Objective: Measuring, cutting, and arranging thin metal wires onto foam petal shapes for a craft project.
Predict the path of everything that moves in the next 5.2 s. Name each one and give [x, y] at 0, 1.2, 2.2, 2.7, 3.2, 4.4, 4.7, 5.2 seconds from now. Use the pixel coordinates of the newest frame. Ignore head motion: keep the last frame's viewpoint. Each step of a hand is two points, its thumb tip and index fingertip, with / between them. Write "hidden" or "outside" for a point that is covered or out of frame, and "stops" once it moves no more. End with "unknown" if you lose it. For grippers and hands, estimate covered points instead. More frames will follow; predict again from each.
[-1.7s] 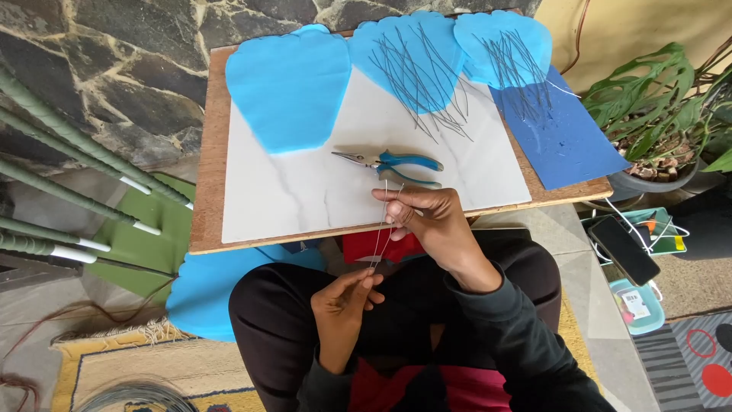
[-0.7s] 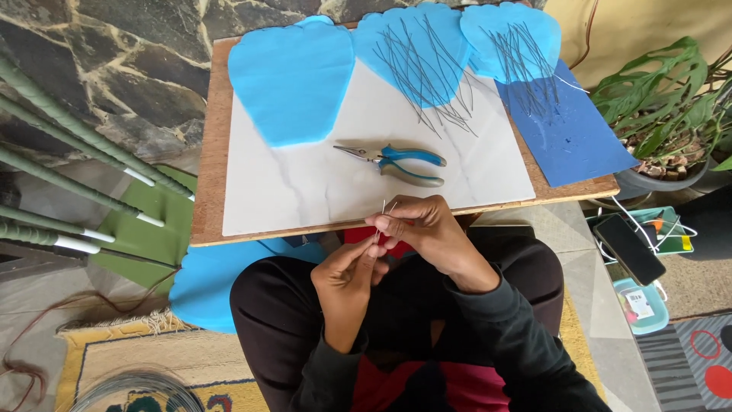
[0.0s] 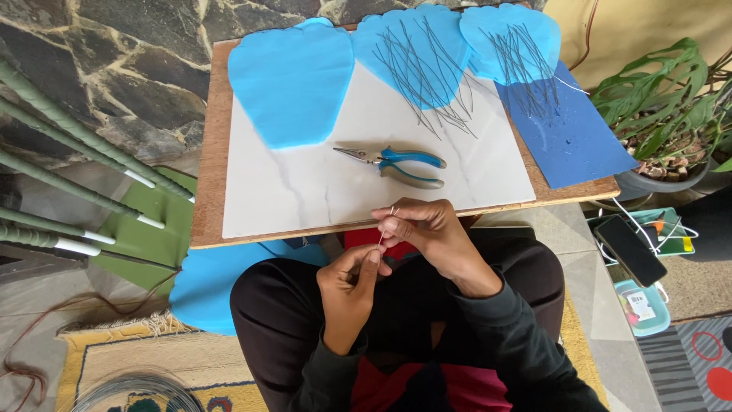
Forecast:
long silver wire strand: [381, 241] [380, 247] [381, 246] [381, 246] [384, 248] [388, 262] [371, 273] [409, 202]
short thin wire piece: [382, 238] [380, 245] [381, 245] [381, 245] [384, 247] [388, 261] [377, 212] [394, 51]
left hand: [379, 254]/[384, 247] [381, 258]/[386, 250] [379, 257]/[386, 248] [381, 259]/[388, 248] [383, 262]/[390, 254] [382, 287]/[384, 271] [369, 230]/[379, 247] outside
right hand: [387, 226]/[379, 220] [388, 225]/[388, 216] [391, 224]/[386, 221] [393, 224]/[388, 221] [390, 228]/[384, 219] [390, 228]/[383, 226] [410, 179]/[391, 151] [407, 215]/[396, 176]

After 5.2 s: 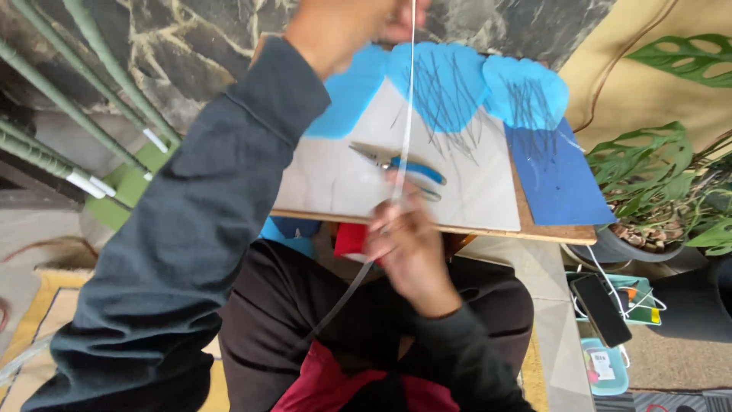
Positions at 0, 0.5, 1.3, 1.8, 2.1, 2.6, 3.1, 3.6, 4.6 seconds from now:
long silver wire strand: [395, 200] [443, 238] [400, 213] [407, 212] [408, 215] [397, 214] [391, 220] [391, 220] [379, 229]
short thin wire piece: [412, 69] [383, 52] [355, 88] [354, 100] [357, 102] [348, 91] [340, 104] [343, 119] [256, 203]
left hand: outside/[419, 8] [385, 38]/[384, 31] [362, 97]/[371, 100] [359, 106]/[367, 107] [361, 107]/[368, 109] [356, 103]/[362, 104] [349, 119]/[355, 116] [376, 176]/[374, 174] [311, 211]/[313, 216]
right hand: [389, 210]/[390, 177] [443, 196]/[448, 163] [394, 195]/[396, 173] [397, 202]/[393, 181] [396, 206]/[393, 184] [397, 193]/[388, 186] [383, 205]/[381, 205] [380, 203]/[378, 207] [399, 235]/[388, 230]

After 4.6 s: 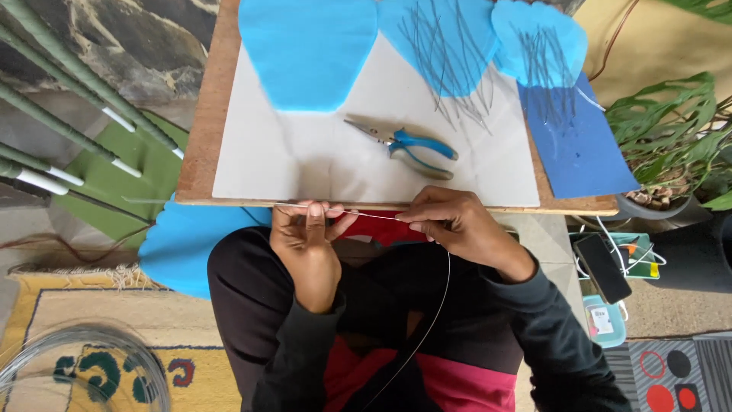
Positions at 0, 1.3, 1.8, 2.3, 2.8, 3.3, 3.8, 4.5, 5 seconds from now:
blue-handled needle-nose pliers: [399, 144] [338, 273] [333, 256] [332, 247] [348, 218] [347, 218] [351, 218] [353, 212] [356, 211]
long silver wire strand: [389, 217] [335, 235] [349, 237] [354, 235] [384, 212] [394, 219] stops
short thin wire piece: [246, 203] [183, 241] [206, 250] [205, 263] [228, 264] [232, 263] [238, 265] [242, 258] [247, 256]
left hand: [310, 204]/[313, 210] [248, 218]/[240, 225] [255, 226]/[246, 235] [264, 230]/[255, 236] [278, 216]/[281, 225] [278, 216]/[279, 223] [284, 217]/[286, 224] [290, 220]/[290, 227] [292, 217]/[293, 224]
right hand: [411, 221]/[399, 217] [357, 333]/[345, 308] [340, 312]/[337, 290] [330, 301]/[333, 283] [339, 269]/[340, 256] [342, 270]/[346, 259] [338, 268]/[340, 252] [339, 239]/[360, 219] [329, 232]/[341, 232]

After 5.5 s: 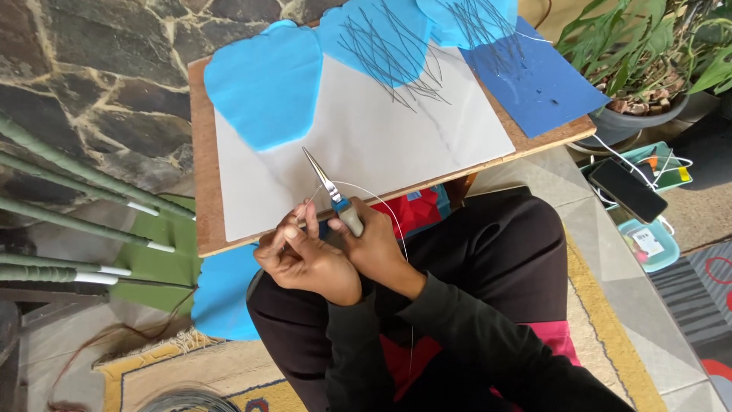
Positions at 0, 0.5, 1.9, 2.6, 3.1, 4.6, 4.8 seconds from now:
blue-handled needle-nose pliers: [339, 201] [337, 202] [389, 184] [369, 216] [350, 239] [392, 110] [399, 112]
long silver wire strand: [381, 200] [383, 201] [427, 189] [343, 175] [301, 184] [353, 192] [359, 189]
short thin wire piece: [265, 254] [259, 253] [318, 99] hidden hidden [358, 185] [361, 191]
left hand: [282, 225]/[282, 229] [274, 226]/[274, 232] [305, 143]/[311, 142] [380, 212]/[376, 204] [357, 265]/[352, 206] [357, 200]/[363, 205] [364, 200]/[369, 205]
right hand: [328, 221]/[340, 224] [336, 224]/[346, 220] [385, 203]/[389, 217] [372, 250]/[372, 247] [378, 273]/[354, 260] [397, 142]/[400, 126] [362, 194]/[358, 181]

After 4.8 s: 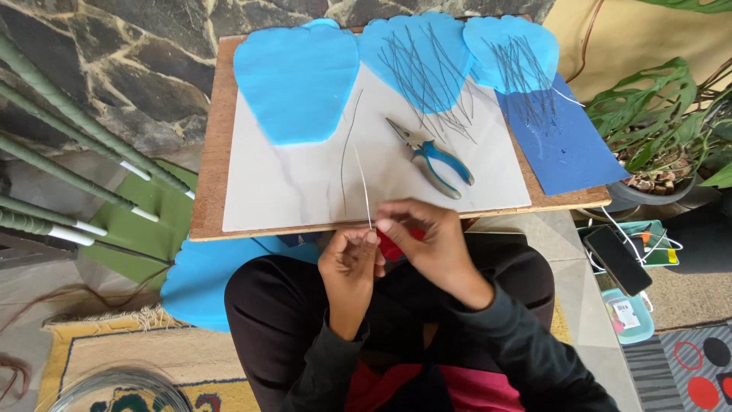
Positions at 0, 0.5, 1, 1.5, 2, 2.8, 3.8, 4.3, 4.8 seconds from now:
long silver wire strand: [369, 217] [387, 265] [390, 274] [387, 286] [385, 249] [382, 250] [373, 273] [358, 295] [341, 309]
short thin wire piece: [371, 219] [376, 235] [385, 266] [386, 278] [385, 250] [382, 250] [376, 261] [362, 264] [356, 257]
left hand: [373, 230]/[376, 236] [374, 279]/[374, 275] [376, 297]/[376, 295] [377, 309]/[380, 306] [385, 266]/[389, 254] [380, 264]/[386, 257] [375, 268]/[384, 256] [359, 304]/[364, 290] [340, 328]/[356, 292]
right hand: [374, 226]/[373, 211] [400, 207]/[392, 196] [404, 215]/[393, 203] [403, 218]/[395, 219] [391, 226]/[384, 224] [394, 229]/[384, 218] [385, 212]/[387, 204] [372, 188]/[375, 180] [386, 175]/[386, 164]

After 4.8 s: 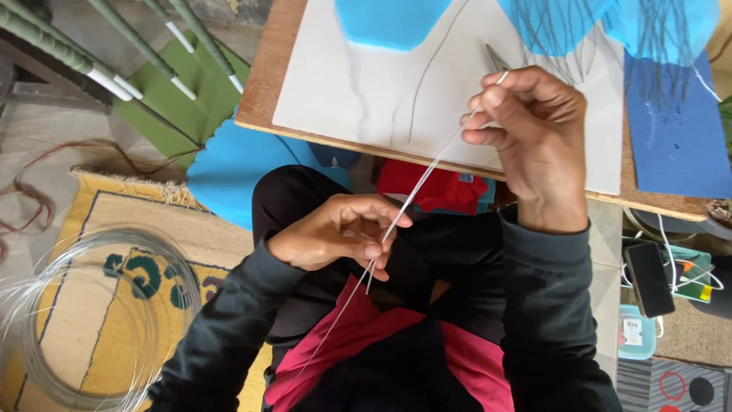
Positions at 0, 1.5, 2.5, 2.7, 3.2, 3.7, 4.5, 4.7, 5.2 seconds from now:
blue-handled needle-nose pliers: [507, 76] [507, 76] [507, 76] [507, 76] [537, 100] [370, 261] [350, 214] [351, 213] [358, 212]
long silver wire strand: [387, 235] [423, 184] [445, 211] [430, 223] [400, 203] [379, 194] [379, 192] [382, 194] [390, 198]
short thin wire piece: [421, 183] [460, 38] [327, 162] [290, 164] [247, 177] [234, 187] [223, 203] [226, 203] [232, 209]
left hand: [379, 254]/[406, 223] [430, 128]/[429, 122] [374, 181]/[362, 173] [364, 191]/[353, 193] [324, 179]/[311, 182] [300, 183]/[281, 186] [302, 189]/[282, 191] [303, 190]/[285, 194] [305, 189]/[295, 198]
right hand: [491, 94]/[496, 79] [447, 214]/[428, 161] [468, 226]/[451, 211] [466, 220]/[472, 205] [522, 120]/[544, 126] [375, 308]/[364, 286] [342, 258]/[347, 241] [344, 257]/[347, 242] [347, 243]/[362, 225]

